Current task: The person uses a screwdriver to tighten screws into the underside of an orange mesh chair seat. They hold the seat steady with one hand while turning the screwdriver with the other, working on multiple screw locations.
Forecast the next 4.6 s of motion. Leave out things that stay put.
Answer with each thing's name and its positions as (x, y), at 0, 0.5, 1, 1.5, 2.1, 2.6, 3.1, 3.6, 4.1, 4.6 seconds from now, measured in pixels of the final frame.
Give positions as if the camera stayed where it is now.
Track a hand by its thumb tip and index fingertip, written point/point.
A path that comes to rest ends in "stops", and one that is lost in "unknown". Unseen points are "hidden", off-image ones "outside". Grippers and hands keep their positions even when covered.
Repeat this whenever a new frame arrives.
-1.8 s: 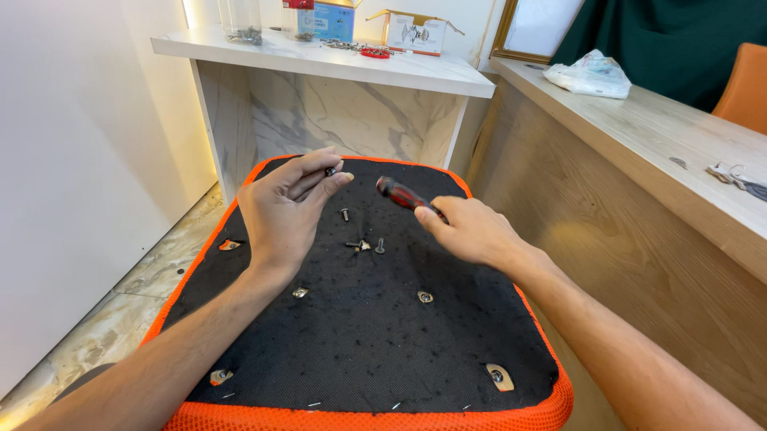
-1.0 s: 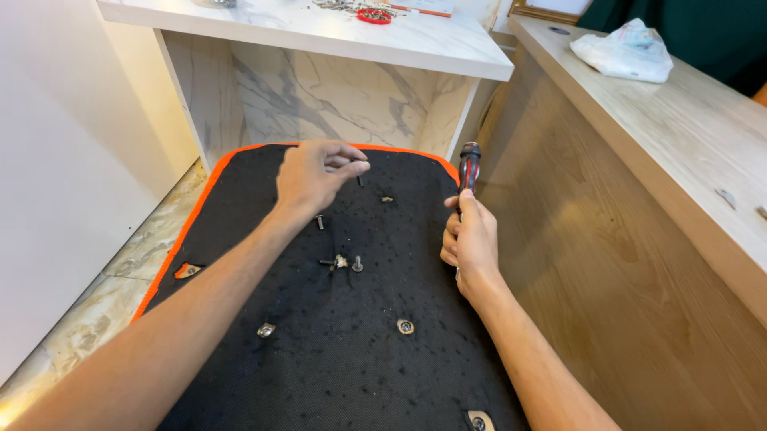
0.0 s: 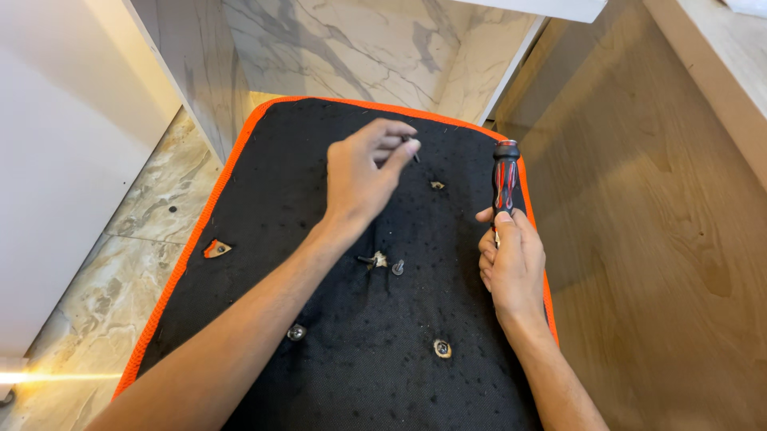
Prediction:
red and black screwdriver: (503, 198) (509, 200) (405, 98) (369, 43) (346, 46) (332, 47) (332, 55) (334, 49) (340, 52) (361, 60)
metal screw: (413, 151) (342, 154) (348, 163) (345, 154) (347, 154) (347, 157) (346, 159) (347, 155) (342, 165) (346, 163)
left hand: (414, 143)/(410, 129) (344, 154)/(342, 142) (351, 154)/(349, 142) (347, 160)/(347, 146) (353, 151)/(346, 146) (349, 160)/(346, 149) (353, 155)/(343, 152) (354, 155)/(346, 152) (352, 164)/(350, 155) (353, 166)/(351, 157)
right hand: (504, 215)/(481, 221) (525, 209)/(486, 216) (398, 88)/(392, 80) (354, 32)/outside (330, 48)/outside (326, 52)/outside (319, 67)/outside (321, 74)/outside (323, 72)/outside (351, 83)/outside

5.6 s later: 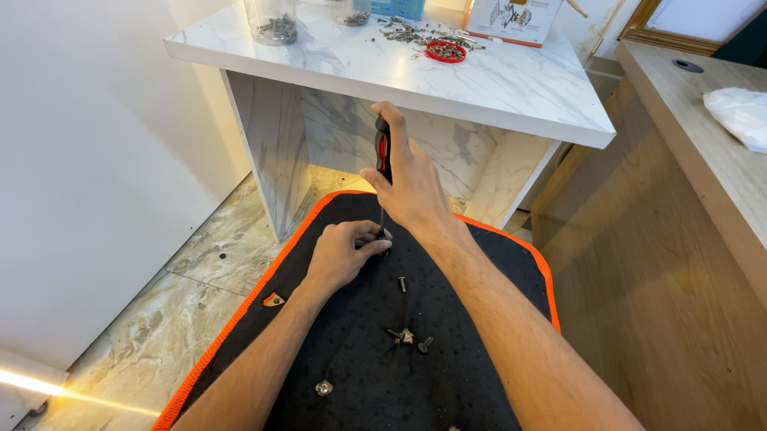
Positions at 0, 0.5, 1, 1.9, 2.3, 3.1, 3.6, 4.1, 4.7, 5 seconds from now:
red and black screwdriver: (382, 160) (380, 157) (402, 158) (414, 191) (392, 226) (420, 165) (398, 179) (402, 154) (376, 161) (382, 155)
metal screw: (381, 237) (377, 238) (377, 234) (379, 235) (379, 235) (382, 234) (380, 231) (373, 229) stops
left hand: (387, 243)/(386, 235) (383, 241)/(382, 233) (382, 240)/(381, 231) (375, 248)/(376, 217) (382, 245)/(365, 207) (387, 237)/(376, 234) (387, 236)/(377, 231) (386, 236)/(379, 229) (383, 235)/(369, 231) (382, 235)/(374, 224)
right hand: (366, 174)/(381, 109) (355, 162)/(380, 107) (401, 154)/(382, 159) (420, 209)/(436, 226) (392, 243)/(408, 249) (417, 187)/(421, 205) (405, 195)/(393, 208) (387, 166)/(392, 149) (363, 176)/(388, 117) (364, 166)/(397, 114)

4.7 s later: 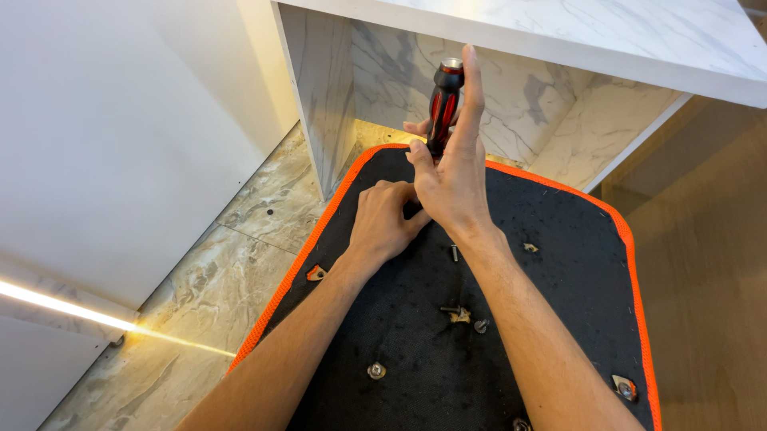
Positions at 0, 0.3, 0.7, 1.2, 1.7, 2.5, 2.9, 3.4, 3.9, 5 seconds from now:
red and black screwdriver: (440, 123) (449, 116) (431, 132) (485, 125) (517, 133) (541, 151) (555, 153) (556, 159) (535, 147) (526, 140)
metal screw: (421, 202) (420, 200) (425, 201) (432, 201) (457, 205) (486, 227) (492, 223) (502, 228) (495, 226) (483, 218)
left hand: (434, 213)/(417, 207) (433, 213)/(424, 199) (426, 207)/(418, 195) (437, 206)/(431, 198) (465, 217)/(459, 208) (495, 236)/(491, 226) (500, 235)/(496, 224) (507, 236)/(504, 224) (502, 236)/(496, 226) (491, 226)/(475, 224)
right hand: (419, 142)/(468, 62) (421, 129)/(480, 58) (414, 130)/(435, 73) (468, 111)/(499, 67) (496, 124)/(532, 81) (532, 152)/(562, 89) (529, 151)/(587, 99) (530, 153)/(587, 89) (509, 146)/(558, 81) (508, 148)/(557, 72)

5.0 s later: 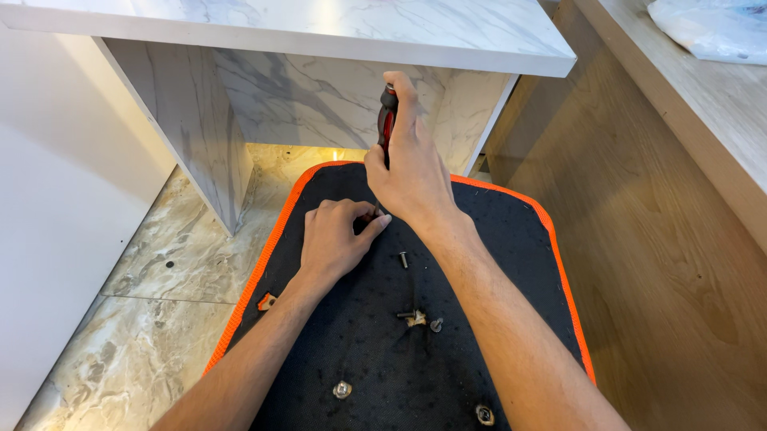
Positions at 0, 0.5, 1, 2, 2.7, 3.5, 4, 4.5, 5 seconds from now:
right hand: (375, 146)/(390, 70) (375, 140)/(386, 64) (381, 155)/(402, 82) (377, 148)/(395, 76) (366, 150)/(385, 78) (372, 165)/(394, 89) (372, 148)/(392, 86) (374, 150)/(382, 76) (380, 163)/(396, 84)

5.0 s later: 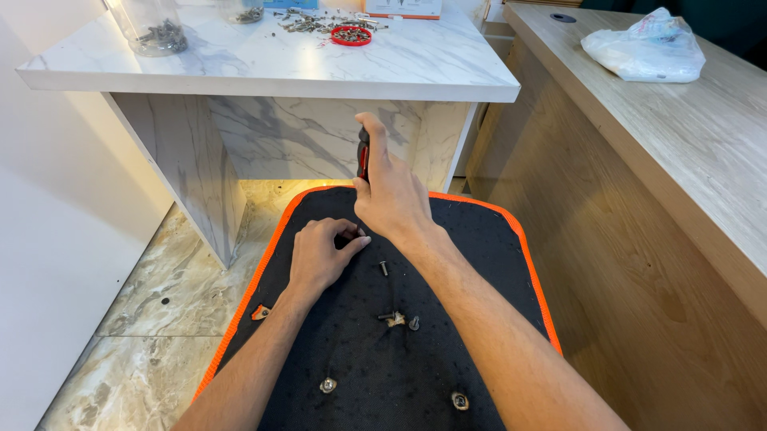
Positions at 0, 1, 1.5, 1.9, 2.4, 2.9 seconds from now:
red and black screwdriver: (363, 165) (355, 164) (349, 164) (360, 168) (359, 171) (347, 163)
right hand: (357, 182)/(365, 116) (343, 175)/(351, 114) (339, 177)/(345, 119) (348, 185)/(359, 120) (345, 184)/(358, 119) (336, 173)/(341, 111)

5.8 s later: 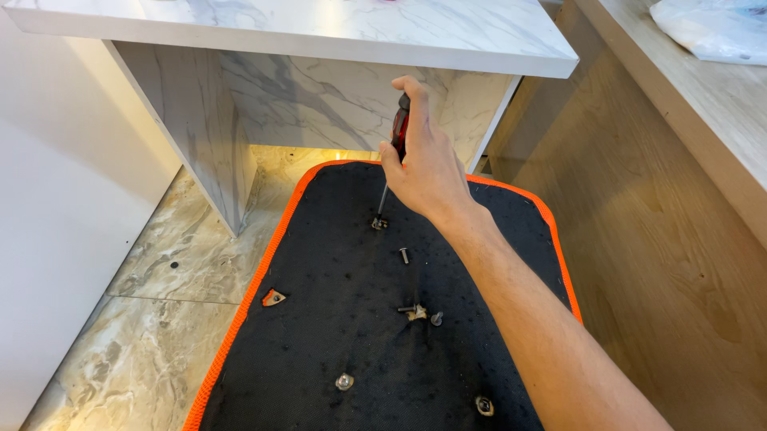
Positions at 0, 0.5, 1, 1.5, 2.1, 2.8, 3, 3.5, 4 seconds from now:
red and black screwdriver: (397, 144) (389, 145) (402, 145) (396, 137) (401, 135) (389, 128) (376, 130) (410, 121) (409, 126)
metal screw: (379, 220) (376, 224) (374, 224) (375, 214) (384, 214) (382, 212) (386, 211) (395, 210) (392, 213)
right hand: (384, 146)/(397, 80) (376, 151)/(382, 78) (391, 153)/(410, 86) (382, 146)/(406, 83) (420, 122)/(379, 126) (399, 114)/(370, 117) (367, 124)/(370, 127) (415, 115)/(395, 121) (406, 127)/(392, 130)

